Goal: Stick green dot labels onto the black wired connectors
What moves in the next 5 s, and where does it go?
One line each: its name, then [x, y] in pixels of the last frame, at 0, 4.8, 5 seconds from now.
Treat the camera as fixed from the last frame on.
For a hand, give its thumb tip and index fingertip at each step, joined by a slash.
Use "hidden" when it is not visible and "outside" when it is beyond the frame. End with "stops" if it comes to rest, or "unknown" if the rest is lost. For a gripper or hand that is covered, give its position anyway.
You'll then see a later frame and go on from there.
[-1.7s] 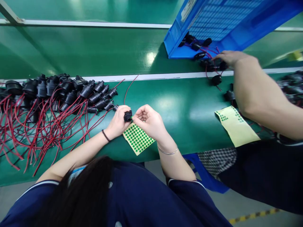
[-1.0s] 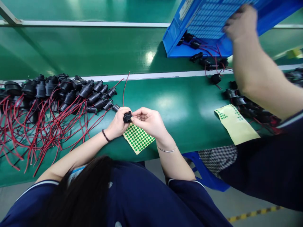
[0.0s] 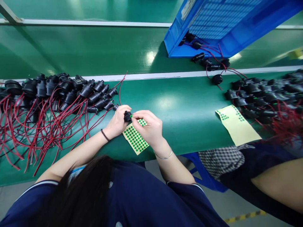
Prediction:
black connector with red wire: hidden [161, 66] [157, 78]
left hand: [128, 117]/[131, 111] [95, 142]/[99, 134] [106, 136]/[109, 130]
right hand: [134, 118]/[131, 119] [164, 68]/[163, 72] [165, 82]/[164, 86]

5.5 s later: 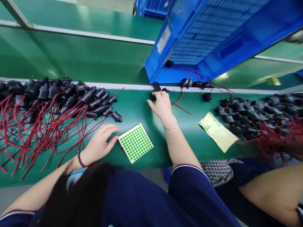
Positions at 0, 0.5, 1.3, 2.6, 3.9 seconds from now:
black connector with red wire: [154, 96] [153, 97] [127, 112] [127, 121] [127, 123]
left hand: [116, 137]/[119, 133] [127, 145]/[125, 132] [131, 117]/[128, 106] [133, 126]/[129, 118] [133, 127]/[130, 118]
right hand: [146, 102]/[149, 98] [142, 123]/[139, 119] [134, 117]/[134, 110] [140, 125]/[141, 125] [135, 120]/[137, 123]

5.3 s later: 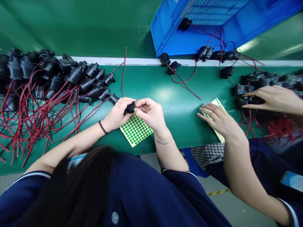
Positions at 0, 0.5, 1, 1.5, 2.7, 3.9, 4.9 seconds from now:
black connector with red wire: [130, 108] [128, 107] [128, 108] [128, 108] [126, 106] outside outside
left hand: [132, 112]/[135, 104] [133, 111]/[130, 105] [132, 109]/[129, 105] [131, 109]/[130, 106] [133, 109]/[126, 104] outside outside
right hand: [134, 110]/[136, 107] [134, 110]/[135, 107] [135, 109]/[133, 111] [136, 108]/[134, 111] [132, 111]/[129, 111] [143, 105]/[143, 99] [143, 101]/[142, 98]

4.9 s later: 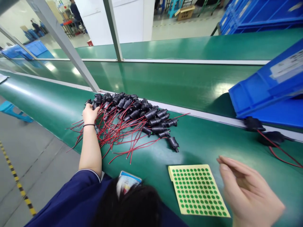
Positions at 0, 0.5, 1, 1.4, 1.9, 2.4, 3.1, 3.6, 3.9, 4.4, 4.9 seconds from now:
green dot sticker sheet: [198, 190] [198, 190] [198, 190] [198, 190] [200, 193] [223, 190] [208, 190] [204, 193] [205, 196] [207, 197] [207, 199]
black connector with red wire: [253, 124] [253, 124] [239, 118] [190, 136] [183, 150] [181, 157] [180, 158] [177, 157] [178, 162] [174, 159] [175, 161]
right hand: [222, 166]/[220, 162] [286, 152]/[278, 148] [256, 124]/[248, 129] [215, 151]/[214, 149] [208, 175]/[212, 163] [252, 189]/[254, 182] [198, 172]/[198, 164] [192, 176]/[193, 167] [192, 176]/[191, 166] [204, 186]/[206, 178] [202, 188]/[206, 182]

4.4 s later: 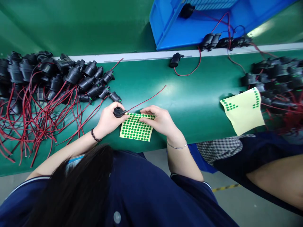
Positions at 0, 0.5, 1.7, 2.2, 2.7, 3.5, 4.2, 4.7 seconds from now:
green dot sticker sheet: [137, 127] [136, 129] [138, 129] [141, 125] [143, 122] stops
black connector with red wire: [119, 112] [120, 114] [116, 113] [118, 112] [118, 112] [122, 113] [124, 115] [125, 116]
right hand: [140, 119]/[140, 113] [139, 121]/[141, 115] [145, 121]/[150, 120] [143, 113]/[144, 109] [130, 113]/[129, 115] [128, 115]/[130, 116] [128, 119]/[129, 118] [129, 119]/[130, 119]

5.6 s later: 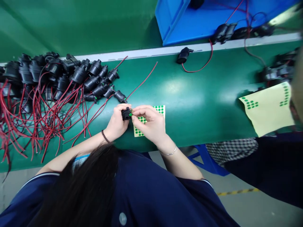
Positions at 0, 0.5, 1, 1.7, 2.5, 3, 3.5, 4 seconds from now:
black connector with red wire: [126, 114] [126, 115] [127, 115] [125, 115] [120, 113] [124, 115] [126, 117] [125, 114]
left hand: [128, 116]/[127, 110] [129, 115]/[127, 111] [130, 116]/[128, 111] [129, 115]/[126, 111] [131, 115]/[120, 110] [131, 116]/[125, 113] [130, 117]/[128, 114] [130, 115]/[126, 111]
right hand: [134, 117]/[133, 116] [133, 116]/[131, 118] [133, 116]/[130, 118] [133, 116]/[130, 118] [130, 121]/[123, 115] [131, 118]/[127, 119] [132, 118]/[131, 120] [131, 117]/[129, 117]

